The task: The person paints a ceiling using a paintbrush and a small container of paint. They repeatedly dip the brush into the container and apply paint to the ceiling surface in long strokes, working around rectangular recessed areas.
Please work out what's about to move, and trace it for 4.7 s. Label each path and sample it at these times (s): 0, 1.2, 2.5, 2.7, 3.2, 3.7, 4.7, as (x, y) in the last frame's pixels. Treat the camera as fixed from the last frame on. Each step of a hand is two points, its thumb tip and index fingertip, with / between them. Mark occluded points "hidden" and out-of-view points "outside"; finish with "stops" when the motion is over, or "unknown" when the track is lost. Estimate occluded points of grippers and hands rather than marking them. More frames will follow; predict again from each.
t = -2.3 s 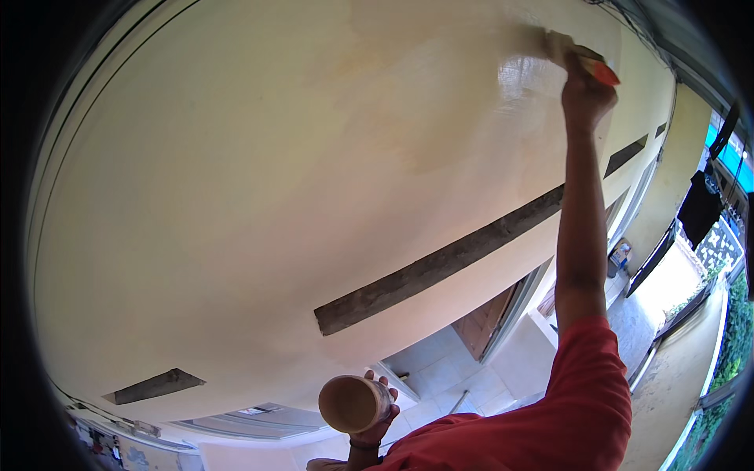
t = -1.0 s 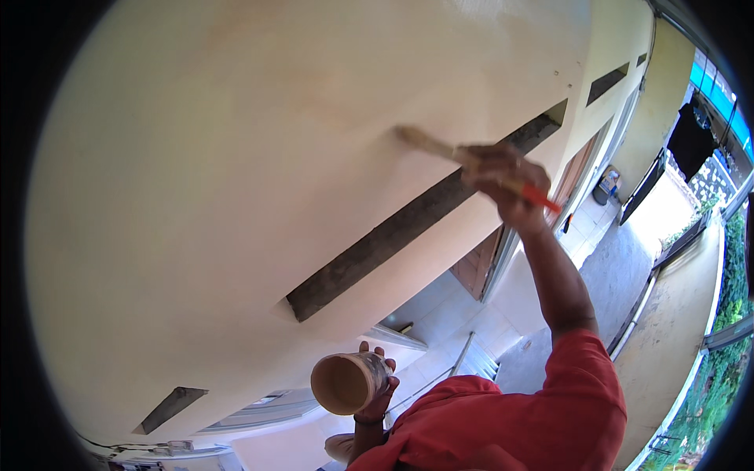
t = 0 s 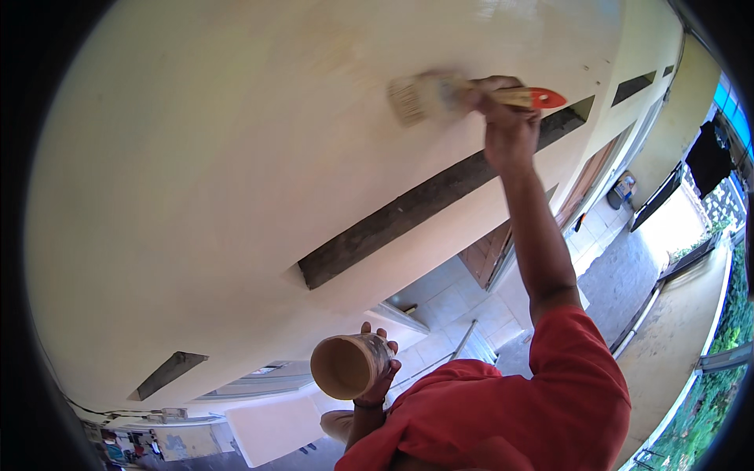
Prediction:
paintbrush with orange-tipped wooden handle: (469, 95) (505, 134) (452, 198) (553, 139) (499, 133) (519, 82) (583, 33)
right hand: (475, 98)/(483, 84) (496, 139)/(508, 144) (440, 205)/(450, 198) (550, 138)/(554, 135) (494, 145)/(496, 135) (496, 85)/(506, 78) (569, 27)/(576, 24)

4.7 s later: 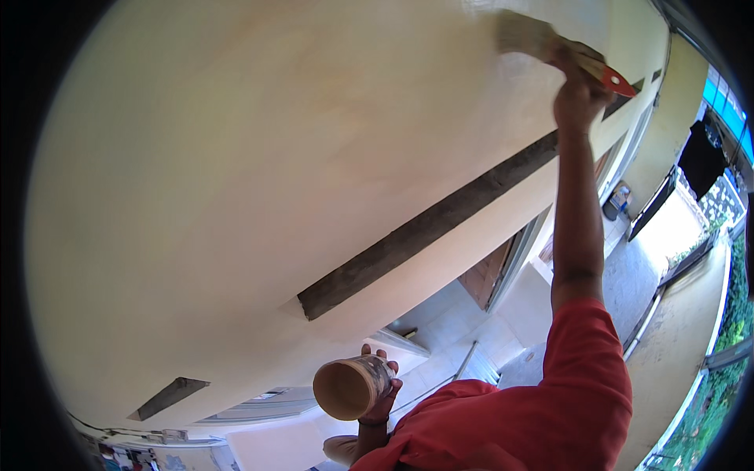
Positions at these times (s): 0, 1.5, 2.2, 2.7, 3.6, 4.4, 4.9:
paintbrush with orange-tipped wooden handle: (563, 54) (415, 243) (479, 184) (411, 245) (442, 169) (553, 175) (471, 200)
small round paint container: (351, 387) (354, 395) (347, 398) stops
right hand: (549, 49)/(556, 45) (414, 264)/(421, 263) (471, 190)/(483, 192) (404, 253)/(402, 259) (429, 182)/(436, 185) (534, 174)/(535, 172) (473, 209)/(487, 201)

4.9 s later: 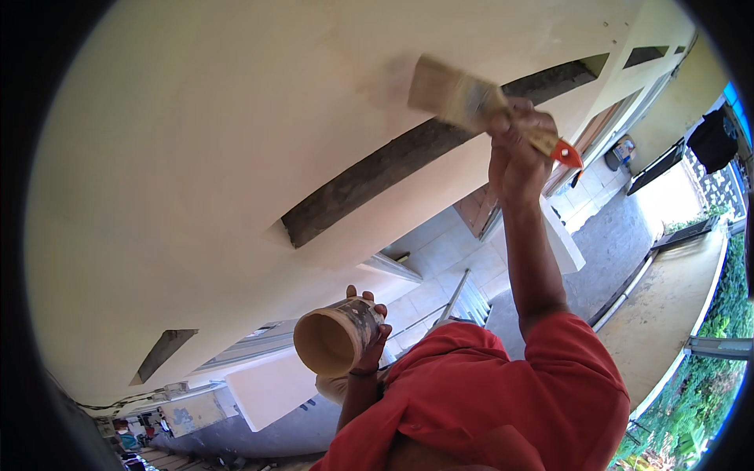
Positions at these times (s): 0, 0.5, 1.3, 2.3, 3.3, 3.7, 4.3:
paintbrush with orange-tipped wooden handle: (492, 114) (518, 118) (574, 86) (460, 121) (394, 261) (376, 282) (385, 302)
small round paint container: (335, 338) (331, 337) (331, 337) (339, 332) (357, 334) (374, 334) (366, 331)
left hand: (329, 318)/(349, 286) (328, 317)/(347, 286) (329, 318)/(349, 285) (327, 320)/(353, 287) (328, 334)/(348, 304) (343, 334)/(356, 312) (341, 333)/(351, 317)
right hand: (495, 125)/(513, 119) (524, 123)/(534, 121) (568, 85)/(572, 82) (449, 126)/(457, 121) (386, 277)/(386, 274) (364, 294)/(371, 294) (355, 302)/(370, 312)

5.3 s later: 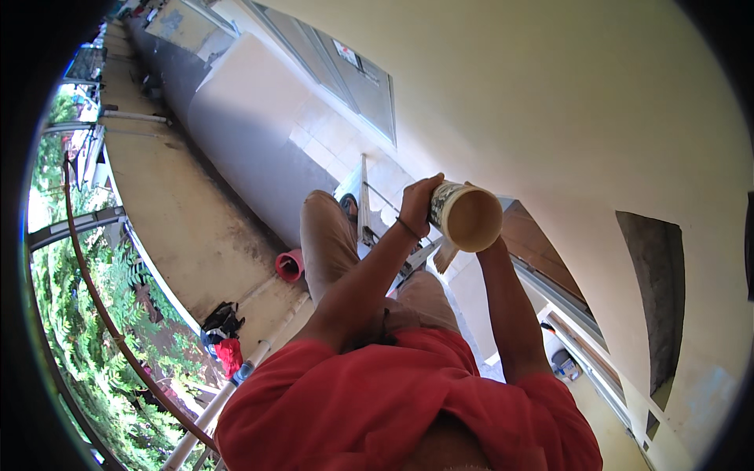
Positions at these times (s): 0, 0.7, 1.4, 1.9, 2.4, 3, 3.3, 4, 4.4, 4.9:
paintbrush with orange-tipped wooden handle: (448, 250) (480, 270) (474, 279) (472, 289) (463, 288) (467, 297) (465, 302) (466, 282) (504, 229) (615, 288)
small round paint container: (465, 214) (498, 249) (491, 264) (488, 271) (480, 267) (488, 282) (485, 289) (472, 250) (443, 224) (400, 204)
left hand: (440, 175)/(448, 183) (411, 272)/(395, 257) (403, 267)/(390, 261) (395, 264)/(385, 260) (390, 264)/(382, 260) (388, 262)/(383, 257) (398, 262)/(395, 257) (470, 215)/(484, 232) (441, 195)/(461, 206) (403, 173)/(431, 183)
right hand: (470, 188)/(453, 187) (507, 215)/(489, 220) (499, 234)/(481, 237) (496, 247)/(482, 245) (494, 246)/(480, 244) (504, 264)/(492, 264) (499, 267)/(488, 270) (488, 233)/(477, 230) (499, 214)/(504, 222) (626, 260)/(648, 274)

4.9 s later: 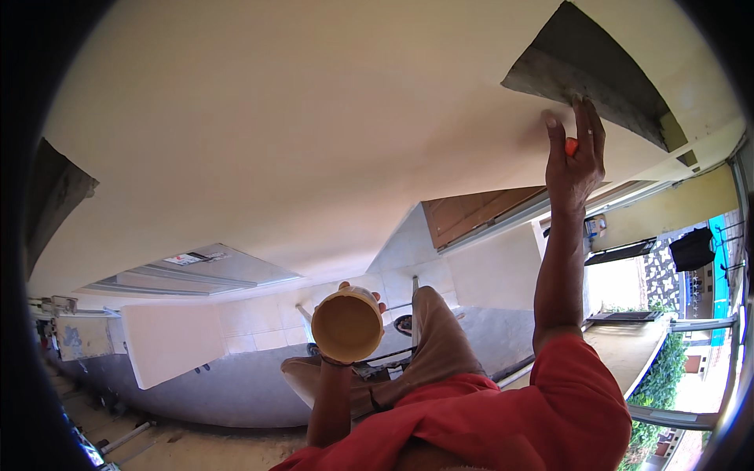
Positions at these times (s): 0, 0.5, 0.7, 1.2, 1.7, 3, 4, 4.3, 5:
paintbrush with orange-tipped wooden handle: (569, 145) (575, 132) (577, 130) (569, 133) (561, 130) (525, 270) (532, 297) (479, 309) (453, 305)
small round paint container: (348, 326) (333, 331) (330, 334) (320, 337) (331, 330) (369, 303) (400, 293) (407, 296) (407, 303)
left hand: (318, 302)/(346, 281) (300, 311)/(332, 289) (297, 312)/(327, 290) (288, 319)/(323, 292) (304, 308)/(340, 280) (354, 291)/(397, 277) (347, 290)/(390, 269) (349, 292)/(391, 276) (351, 296)/(389, 280)
right hand: (546, 115)/(572, 96) (556, 110)/(584, 95) (556, 107)/(584, 92) (544, 111)/(575, 95) (533, 114)/(569, 98) (551, 254)/(532, 259) (544, 292)/(559, 267) (459, 320)/(472, 298) (437, 318)/(446, 300)

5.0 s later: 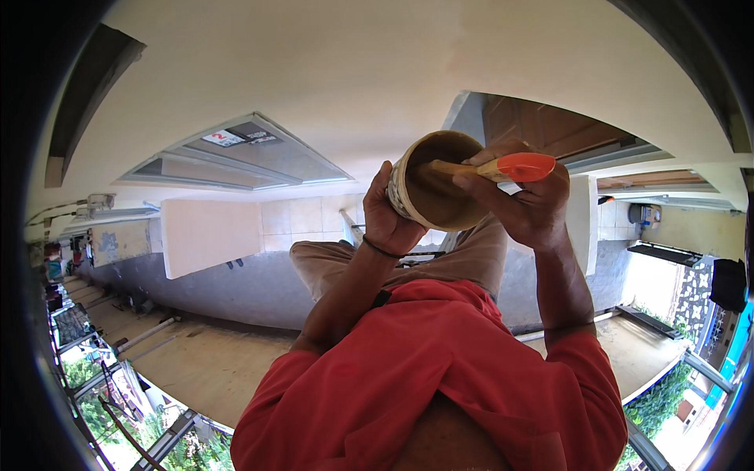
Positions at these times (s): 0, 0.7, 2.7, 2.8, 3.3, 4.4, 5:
paintbrush with orange-tipped wooden handle: (481, 172) (529, 169) (501, 210) (498, 210) (511, 195) hidden hidden
small round paint container: (437, 181) (436, 180) (406, 188) (406, 187) (406, 187) (387, 195) (369, 204)
left hand: (379, 163)/(422, 151) (380, 163)/(424, 152) (378, 171)/(416, 166) (378, 170)/(415, 165) (374, 172)/(423, 166) (357, 186)/(404, 176) (339, 197)/(392, 181)
right hand: (461, 182)/(474, 164) (524, 162)/(539, 149) (485, 228)/(491, 213) (484, 227)/(490, 212) (518, 192)/(526, 182) unknown

